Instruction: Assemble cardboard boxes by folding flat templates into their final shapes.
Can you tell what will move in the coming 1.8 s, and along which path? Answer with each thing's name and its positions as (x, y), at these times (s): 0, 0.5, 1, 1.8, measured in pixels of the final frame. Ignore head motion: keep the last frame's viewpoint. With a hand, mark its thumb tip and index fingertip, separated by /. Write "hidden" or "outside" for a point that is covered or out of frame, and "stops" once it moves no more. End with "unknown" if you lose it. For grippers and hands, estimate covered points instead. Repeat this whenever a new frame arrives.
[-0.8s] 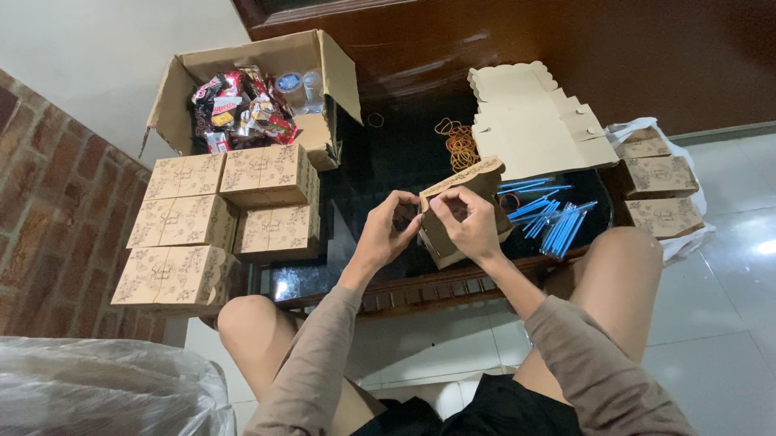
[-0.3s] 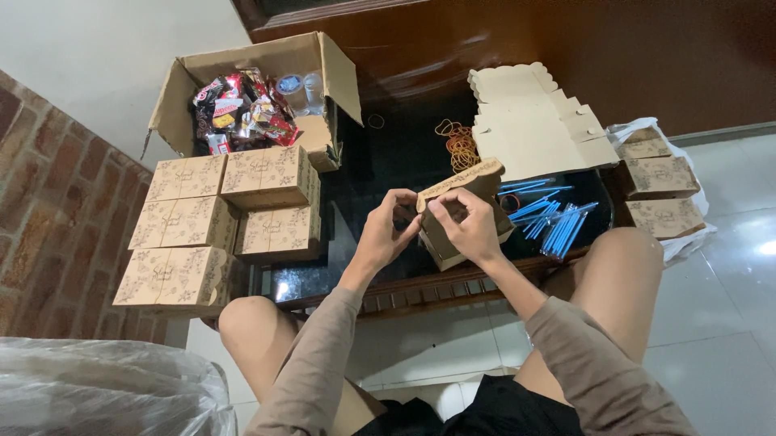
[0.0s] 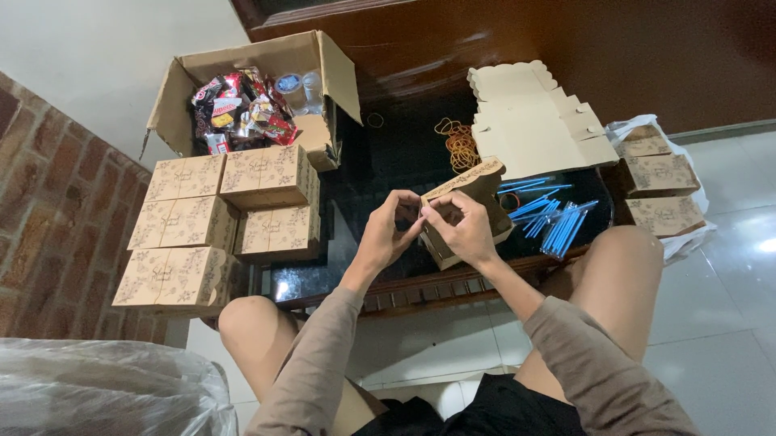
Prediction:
left hand: (427, 222)/(420, 198) (419, 216)/(419, 199) (413, 205)/(415, 203) (420, 211)/(423, 201)

